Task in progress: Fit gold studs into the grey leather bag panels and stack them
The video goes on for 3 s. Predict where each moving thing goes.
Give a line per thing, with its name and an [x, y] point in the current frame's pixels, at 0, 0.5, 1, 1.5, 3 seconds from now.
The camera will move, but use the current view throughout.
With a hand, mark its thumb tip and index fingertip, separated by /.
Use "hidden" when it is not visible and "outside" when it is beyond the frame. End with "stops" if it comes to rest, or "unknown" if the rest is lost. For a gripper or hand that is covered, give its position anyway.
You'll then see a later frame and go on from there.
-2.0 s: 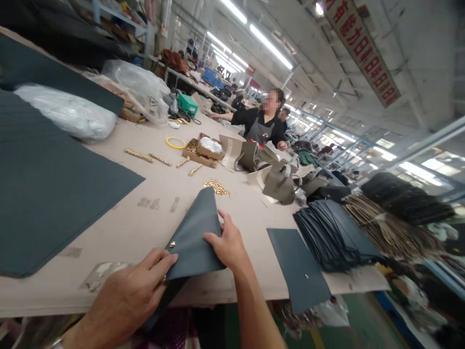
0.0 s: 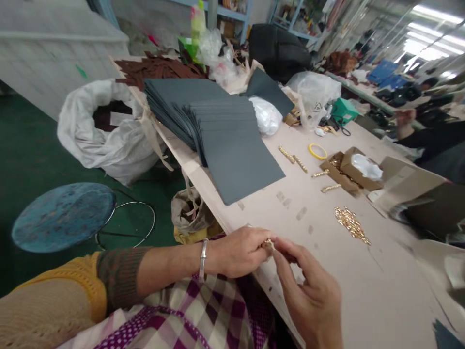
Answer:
grey leather panel: [243, 160] [243, 160] [243, 160] [248, 193] [288, 238]
handful of gold studs: [268, 244] [252, 232] [238, 211] [199, 193] hidden
left hand: [269, 251]/[287, 255] [251, 240]/[271, 242] [238, 214]/[249, 212] [215, 194]/[215, 183] [250, 238]/[273, 225]
right hand: [280, 257]/[276, 246] [257, 235]/[255, 227] [243, 202]/[243, 201] [246, 215]/[242, 222] [302, 226]/[299, 223]

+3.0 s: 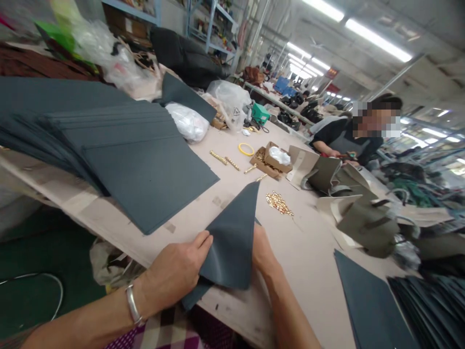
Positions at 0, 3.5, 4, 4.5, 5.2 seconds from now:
grey leather panel: [156, 179] [156, 179] [156, 179] [153, 182] [187, 244]
handful of gold studs: hidden [235, 278] [201, 270] [81, 226] [120, 251]
left hand: [185, 265]/[212, 237] [250, 284]/[247, 298] [204, 275]/[217, 281] [108, 219]/[111, 206] [143, 251]/[141, 244]

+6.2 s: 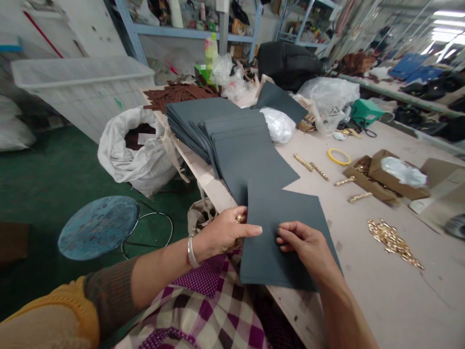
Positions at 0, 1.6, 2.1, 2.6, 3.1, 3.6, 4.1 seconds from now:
grey leather panel: [283, 236] [339, 277] [335, 276] [331, 274] [326, 272] [330, 274] [338, 282]
gold stud: hidden hidden hidden [410, 241] [301, 257] hidden hidden
left hand: [267, 232]/[262, 221] [274, 270]/[298, 257] unknown
right hand: [279, 230]/[279, 233] [394, 255]/[380, 246] unknown

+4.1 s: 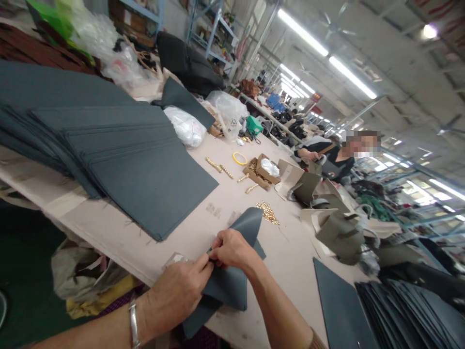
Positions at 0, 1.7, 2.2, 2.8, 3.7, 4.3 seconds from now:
grey leather panel: [232, 269] [331, 291] stops
grey leather panel: [156, 189] [156, 189] [156, 189] [156, 189] [160, 191] [177, 260]
handful of gold studs: hidden [213, 274] hidden hidden [93, 241] [85, 308]
left hand: [195, 283]/[213, 271] [211, 282]/[221, 279] [194, 273]/[204, 269] [178, 265]/[188, 255] [115, 238]/[118, 219] [123, 293]/[121, 288]
right hand: [213, 257]/[213, 255] [218, 282]/[213, 271] [198, 270]/[195, 260] [180, 253]/[178, 246] [163, 212]/[160, 215] [182, 256]/[183, 257]

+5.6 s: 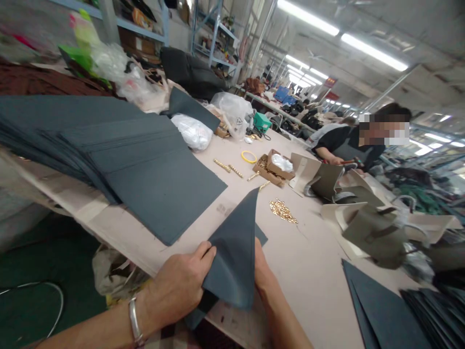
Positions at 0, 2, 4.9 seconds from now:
grey leather panel: [232, 254] [234, 260] [380, 305]
handful of gold studs: hidden [204, 284] [259, 297]
left hand: [189, 280]/[215, 251] [188, 283]/[212, 272] [269, 309]/[272, 309]
right hand: [233, 240]/[230, 243] [210, 250]/[205, 254] [340, 323]/[335, 304]

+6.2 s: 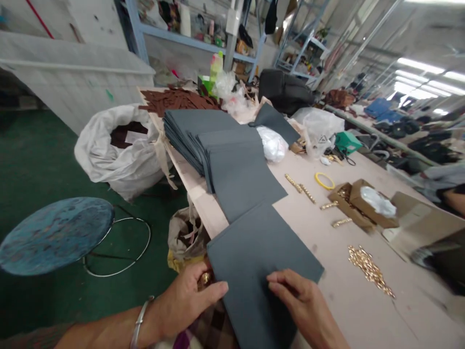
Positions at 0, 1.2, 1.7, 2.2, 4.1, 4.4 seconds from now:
grey leather panel: [262, 271] [315, 295] [310, 288] [311, 292] [312, 290] outside
handful of gold studs: [206, 279] [270, 292] [266, 292] [267, 296] hidden [288, 348]
gold stud: hidden hidden hidden [373, 265] [279, 270] [301, 307]
left hand: [231, 284]/[239, 271] [260, 286]/[285, 273] [251, 279]/[272, 271] [255, 278]/[278, 274] unknown
right hand: [273, 283]/[268, 289] [298, 268]/[294, 273] [357, 264]/[347, 260] [384, 270]/[372, 267] [306, 286]/[308, 272] outside/[378, 327]

